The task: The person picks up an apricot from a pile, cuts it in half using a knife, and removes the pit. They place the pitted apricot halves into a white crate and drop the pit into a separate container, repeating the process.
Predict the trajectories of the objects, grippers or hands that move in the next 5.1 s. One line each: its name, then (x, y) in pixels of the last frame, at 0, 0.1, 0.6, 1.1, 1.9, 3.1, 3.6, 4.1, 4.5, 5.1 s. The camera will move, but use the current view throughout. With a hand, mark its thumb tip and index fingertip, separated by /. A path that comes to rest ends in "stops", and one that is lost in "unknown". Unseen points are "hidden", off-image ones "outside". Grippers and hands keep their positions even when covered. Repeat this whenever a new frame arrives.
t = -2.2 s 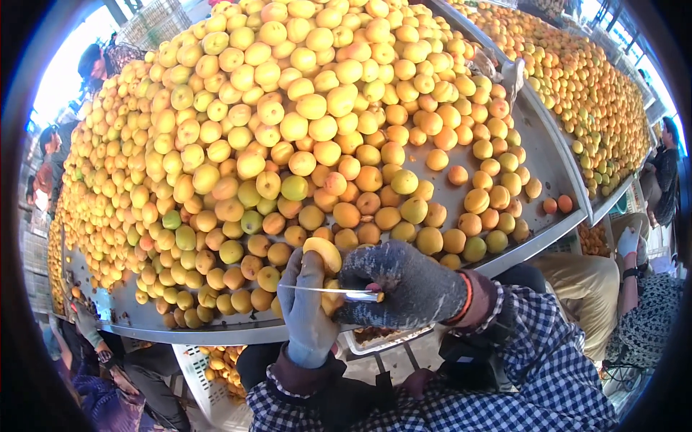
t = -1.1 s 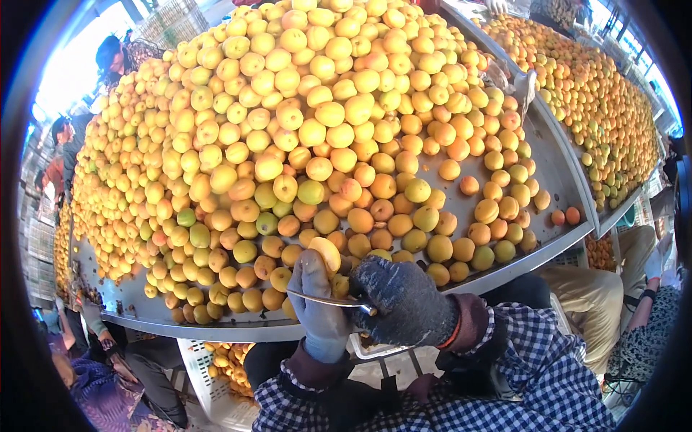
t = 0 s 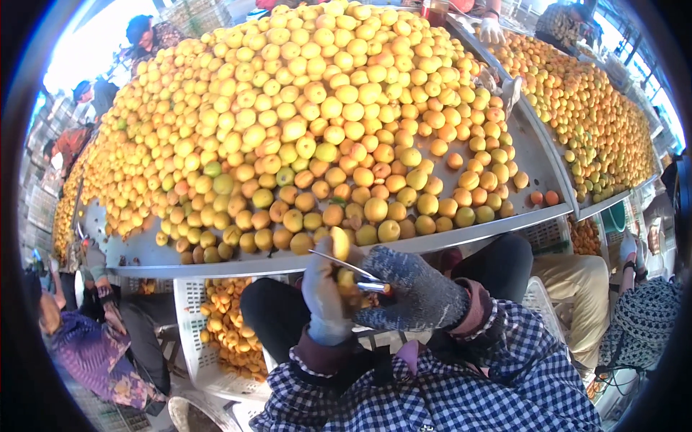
red-handled curved knife: (376, 284) (381, 309) (425, 336) (415, 327) (394, 339) (427, 285) (434, 278) (499, 193) (473, 163) (452, 201)
halved yellow-orange apricot: (343, 257) (355, 281) (368, 304) (370, 296) (350, 305) (243, 388) hidden hidden hidden hidden
yellow-green apricot: (416, 179) (416, 179) (416, 179) (416, 179) (416, 179) (416, 179) (416, 179) (416, 179) (406, 199) (368, 265)
left hand: (316, 239)/(341, 240) (333, 260)/(358, 265) (340, 288)/(362, 286) (341, 285)/(364, 278) (328, 295)/(357, 293) (219, 373)/(248, 380) (276, 418)/(278, 419) (324, 240)/(321, 220) (404, 171)/(389, 147) (349, 272)/(343, 226)
right hand: (366, 317)/(354, 275) (374, 335)/(363, 300) (401, 361)/(397, 329) (395, 337)/(391, 329) (378, 350)/(363, 327) (418, 301)/(416, 289) (437, 285)/(421, 270) (489, 199)/(477, 194) (465, 169)/(466, 164) (449, 223)/(446, 218)

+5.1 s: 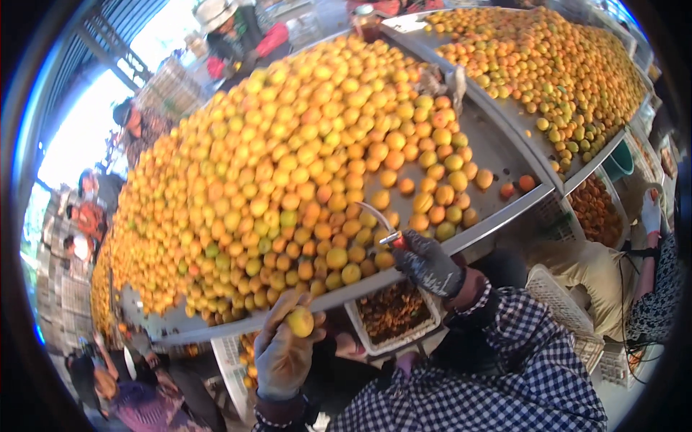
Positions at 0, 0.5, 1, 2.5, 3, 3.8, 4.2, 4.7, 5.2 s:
red-handled curved knife: (394, 237) (350, 361) (339, 363) (331, 337) (348, 351) (360, 317) (340, 283) (339, 255) (342, 242)
yellow-green apricot: (299, 321) (320, 357) (317, 360) (302, 338) (319, 351) (336, 321) (320, 277) (323, 255) (290, 251)
left hand: (282, 329)/(286, 292) (320, 373)/(317, 332) (283, 351)/(317, 339) (271, 341)/(275, 302) (290, 362)/(313, 324) (308, 324)/(324, 295) (336, 277)/(325, 264) (326, 256)/(327, 242) (285, 247)/(296, 235)
right hand: (393, 258)/(393, 253) (355, 380)/(350, 360) (350, 384)/(345, 361) (344, 369)/(344, 343) (348, 371)/(356, 352) (371, 345)/(364, 333) (364, 313)/(362, 295) (352, 263)/(347, 263) (341, 262)/(345, 252)

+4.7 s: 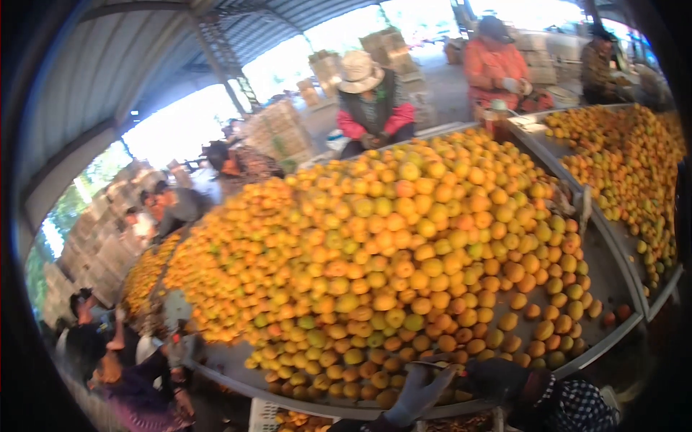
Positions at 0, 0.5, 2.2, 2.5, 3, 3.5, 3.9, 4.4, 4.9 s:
red-handled curved knife: (455, 370) (469, 363) (477, 399) (502, 366) (497, 359) (498, 352) (462, 391) (499, 355) (466, 380)
yellow-green apricot: (441, 369) (413, 360) hidden (433, 382) (428, 388) (435, 383) (435, 383) (436, 382) (438, 376)
left hand: (448, 372)/(451, 358) (413, 358)/(422, 345) (428, 366)/(438, 364) (424, 363)/(441, 372) (424, 365)/(446, 376) (430, 360)/(451, 371) (426, 361)/(440, 371) (440, 370)/(454, 370) (441, 366)/(446, 354)
right hand: (467, 381)/(459, 379) (465, 382)/(468, 372) (462, 398)/(463, 389) (473, 375)/(471, 370) (469, 372)/(465, 368) (475, 359)/(472, 358) (444, 389)/(444, 387) (474, 362)/(470, 365) (461, 382)/(452, 362)

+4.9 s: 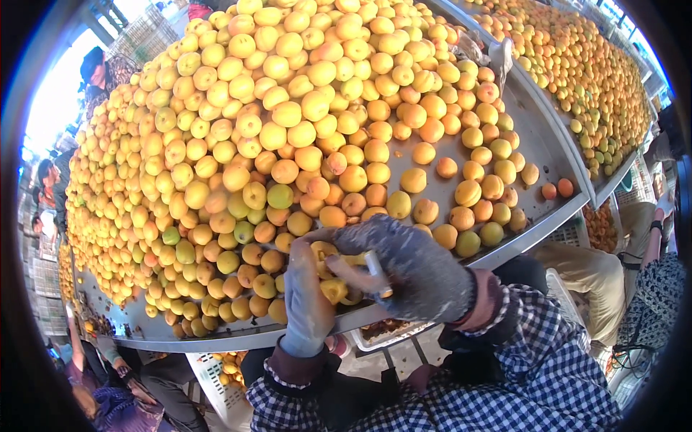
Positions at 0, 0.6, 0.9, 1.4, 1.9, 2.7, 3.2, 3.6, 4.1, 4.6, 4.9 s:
red-handled curved knife: (370, 275) (378, 251) (408, 226) (421, 189) (429, 195) (395, 234) (417, 394) (401, 414) (376, 409) outside (397, 414)
yellow-green apricot: (328, 272) (305, 277) (245, 337) outside hidden hidden hidden hidden hidden hidden hidden
greenish apricot: (280, 197) (280, 197) (280, 197) (280, 197) (280, 197) (327, 369) (365, 408) (374, 419) (361, 429) outside (368, 426)
left hand: (328, 256)/(332, 236) (292, 252)/(315, 244) (208, 312)/(245, 306) outside (267, 291)/(240, 271) (336, 379)/(318, 322) (344, 405)/(368, 373) (345, 415)/(376, 392) outside/(361, 400) outside/(356, 400) outside/(333, 379)
right hand: (364, 279)/(340, 249) (358, 271)/(376, 260) (392, 235)/(391, 228) (405, 215)/(406, 217) (415, 219)/(410, 224) (407, 256)/(406, 243) (425, 410)/(418, 392) (403, 431)/(402, 408) (388, 428)/(388, 403) outside/(381, 425) (403, 431)/(399, 410)

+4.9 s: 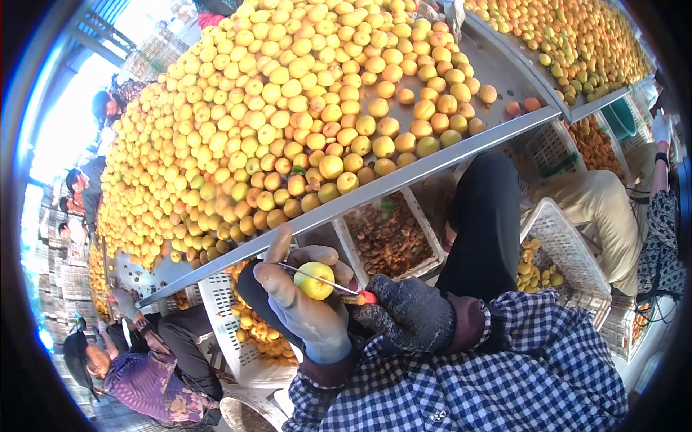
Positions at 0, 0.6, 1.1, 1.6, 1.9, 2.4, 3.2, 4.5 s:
red-handled curved knife: (359, 295) (362, 275) (363, 268) (351, 270) (340, 242) (310, 183) (324, 173) (359, 91)
greenish apricot: (315, 280) (333, 262) (331, 265) (319, 278) (306, 243) (286, 167) (307, 167) (288, 155)
left hand: (252, 274)/(291, 230) (290, 281)/(315, 229) (310, 272)/(333, 234) (304, 295)/(323, 247) (283, 250)/(293, 220) (286, 164)/(286, 157) (313, 165)/(311, 157) (279, 156)/(289, 145)
right hand: (365, 316)/(363, 294) (367, 302)/(356, 284) (366, 292)/(361, 286) (357, 292)/(369, 288) (355, 265)/(360, 258) (325, 198)/(336, 184) (321, 185)/(338, 177) (333, 111)/(335, 102)

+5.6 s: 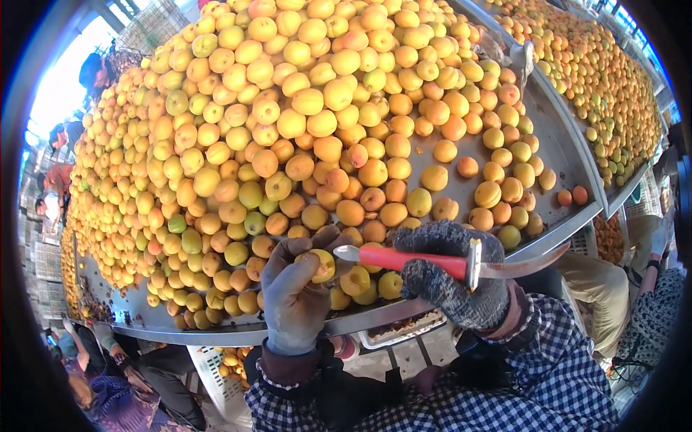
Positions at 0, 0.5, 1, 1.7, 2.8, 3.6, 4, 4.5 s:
red-handled curved knife: (454, 267) (435, 287) (435, 286) (432, 287) (429, 292) (467, 238) (498, 208) (482, 235)
greenish apricot: (317, 266) (319, 279) (345, 297) (316, 282) (310, 264) (271, 353) (256, 389) outside
left hand: (297, 253)/(312, 236) (330, 265)/(328, 245) (350, 278)/(342, 259) (279, 246)/(323, 254) (319, 248)/(315, 240) (374, 282)/(340, 265) (249, 393)/(252, 389) outside
right hand: (407, 273)/(402, 247) (385, 302)/(379, 272) (385, 301)/(381, 275) (379, 298)/(369, 276) (371, 299)/(370, 269) (427, 231)/(436, 217) (469, 221)/(464, 209) (475, 235)/(479, 224)

